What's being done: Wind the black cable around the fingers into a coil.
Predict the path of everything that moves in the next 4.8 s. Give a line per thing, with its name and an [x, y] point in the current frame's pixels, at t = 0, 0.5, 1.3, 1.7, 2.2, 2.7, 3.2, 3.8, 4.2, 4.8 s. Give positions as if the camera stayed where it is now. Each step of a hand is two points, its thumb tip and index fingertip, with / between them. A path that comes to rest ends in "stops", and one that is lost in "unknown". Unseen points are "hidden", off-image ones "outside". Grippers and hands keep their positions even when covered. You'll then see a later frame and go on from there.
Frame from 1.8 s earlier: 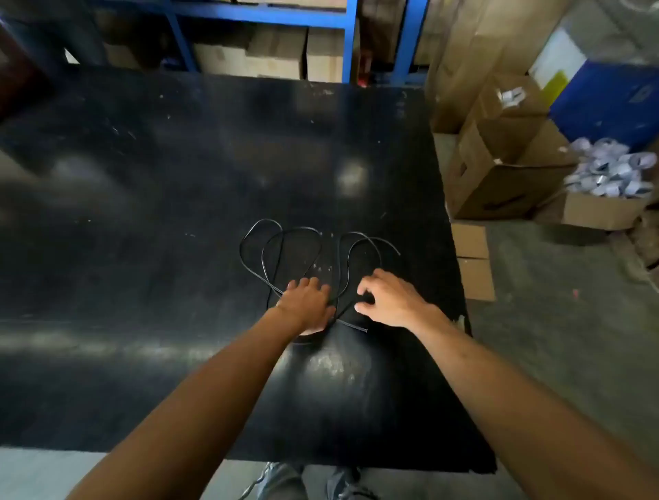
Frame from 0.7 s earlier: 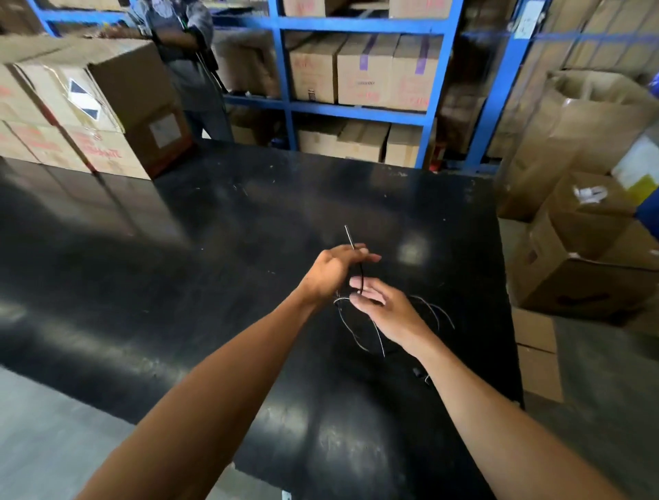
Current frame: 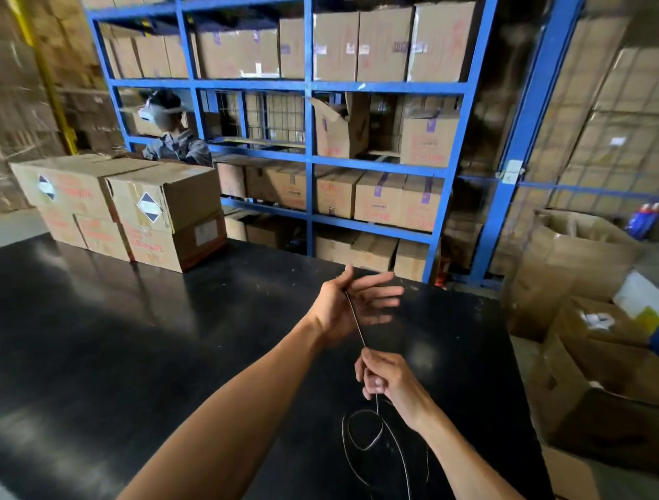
black cable: [375, 397] [380, 386] [357, 319] [370, 329] [343, 285] [353, 305] [332, 323] [351, 291] [342, 345] [342, 266]
left hand: [354, 269]/[392, 285] [350, 265]/[379, 280] [323, 221]/[352, 215] [360, 281]/[389, 303] [322, 242]/[350, 246] [341, 253]/[379, 265] [327, 284]/[354, 300] [331, 245]/[366, 244] [339, 299]/[366, 318] [313, 233]/[341, 227]
right hand: [361, 350]/[357, 379] [371, 321]/[376, 336] [360, 339]/[347, 339] [382, 296]/[382, 301] [368, 314]/[355, 319] [360, 327]/[369, 351] [366, 285]/[363, 295] [355, 336]/[349, 358] [373, 276]/[382, 286] [348, 354]/[337, 351]

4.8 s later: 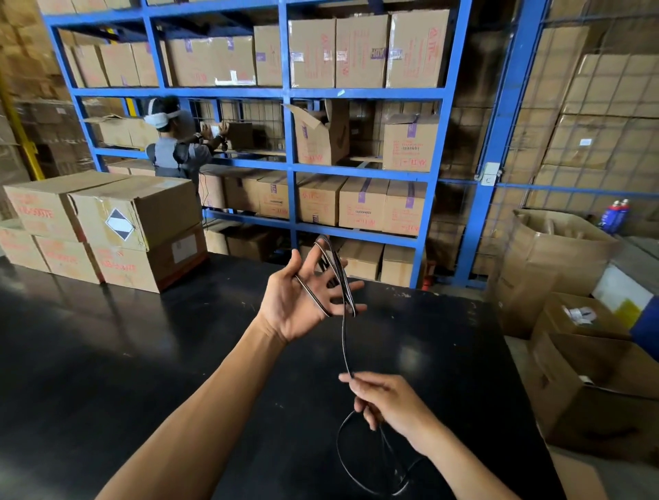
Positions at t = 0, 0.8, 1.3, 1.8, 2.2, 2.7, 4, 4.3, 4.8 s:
black cable: [340, 283] [328, 322] [352, 317] [343, 354] [347, 299] [356, 370] [356, 386] [345, 343] [350, 307]
left hand: [308, 251]/[338, 242] [301, 281]/[330, 288] [336, 271]/[373, 281] [340, 305]/[356, 325] [321, 264]/[353, 272] [357, 311]/[388, 352] [356, 328]/[387, 366] [325, 297]/[353, 313] [311, 279]/[355, 277]
right hand: [353, 384]/[341, 381] [362, 317]/[351, 310] [364, 351]/[366, 366] [377, 317]/[377, 320] [353, 366]/[336, 356] [375, 337]/[380, 343] [374, 324]/[379, 323] [371, 314]/[366, 314] [357, 336]/[366, 349]

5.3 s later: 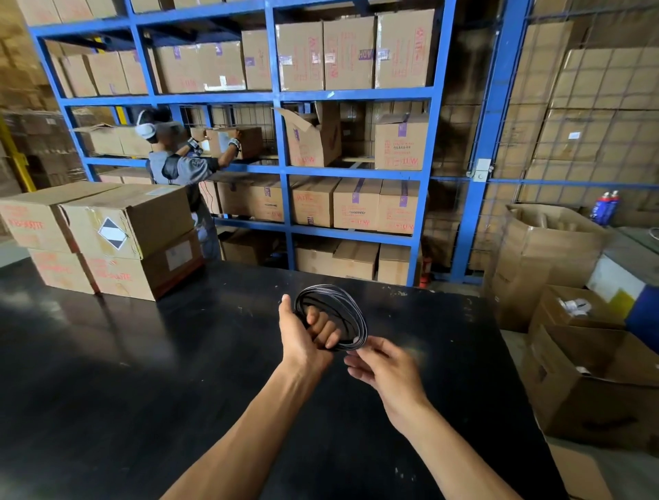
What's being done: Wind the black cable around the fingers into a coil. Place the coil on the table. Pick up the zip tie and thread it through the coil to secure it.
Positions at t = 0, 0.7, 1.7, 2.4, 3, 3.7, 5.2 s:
black cable: [333, 316] [338, 319] [392, 388] [446, 487] outside [462, 464] [461, 403]
black tie strap: hidden hidden hidden outside outside [476, 420] hidden
left hand: [291, 294]/[309, 324] [304, 310]/[314, 323] [389, 400]/[390, 378] [438, 485]/[434, 495] [434, 492]/outside [471, 436]/[460, 419] [457, 365]/[458, 363]
right hand: [358, 348]/[353, 345] [356, 342]/[352, 339] [398, 383]/[403, 384] outside outside [479, 442]/[472, 437] [484, 384]/[476, 370]

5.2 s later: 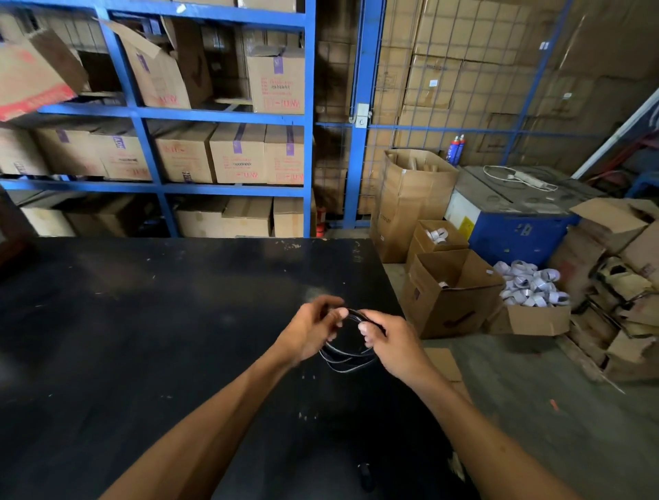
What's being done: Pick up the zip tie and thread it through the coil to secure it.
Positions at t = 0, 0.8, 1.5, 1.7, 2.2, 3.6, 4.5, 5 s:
black cable: [347, 343] [345, 343] [342, 358] [346, 354] [337, 375] [327, 413] [340, 393] [345, 382]
black tie strap: hidden [370, 361] [366, 382] [370, 378] [357, 395] [344, 434] [364, 404] hidden
black tie strap: [364, 475] [364, 475] [364, 475] [364, 475] [364, 475] [369, 469] [341, 370] [343, 355]
left hand: [341, 310]/[343, 307] [334, 292]/[341, 317] [348, 312]/[337, 330] [343, 311]/[339, 329] [334, 334]/[332, 351] [326, 377]/[323, 392] [334, 349]/[333, 366] [331, 336]/[335, 353]
right hand: [365, 322]/[359, 310] [360, 310]/[353, 301] [356, 326]/[349, 316] [356, 325]/[353, 317] [344, 344]/[343, 343] [373, 463]/[364, 454] [353, 373]/[354, 371] [354, 364]/[346, 354]

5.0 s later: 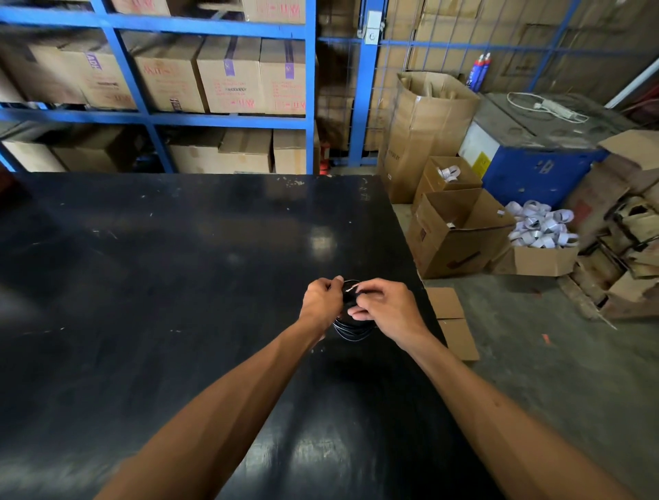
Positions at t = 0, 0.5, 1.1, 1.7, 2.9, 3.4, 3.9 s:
black cable: [353, 320] [356, 321] [356, 323] [353, 309] [366, 312] [361, 314] [355, 305]
black tie strap: hidden hidden hidden hidden [390, 332] [381, 342] [366, 338]
black tie strap: [351, 294] [346, 292] [344, 298] [350, 304] [372, 275] [375, 279] [383, 275]
left hand: [338, 275]/[342, 291] [344, 275]/[349, 292] [343, 279]/[348, 294] [342, 269]/[342, 283] [360, 285]/[366, 285] [362, 274]/[365, 281] [340, 296]/[344, 282]
right hand: [363, 302]/[355, 293] [352, 294]/[352, 289] [354, 308]/[341, 289] [369, 300]/[357, 303] [374, 275]/[371, 271] [378, 276]/[371, 270] [375, 275]/[375, 276]

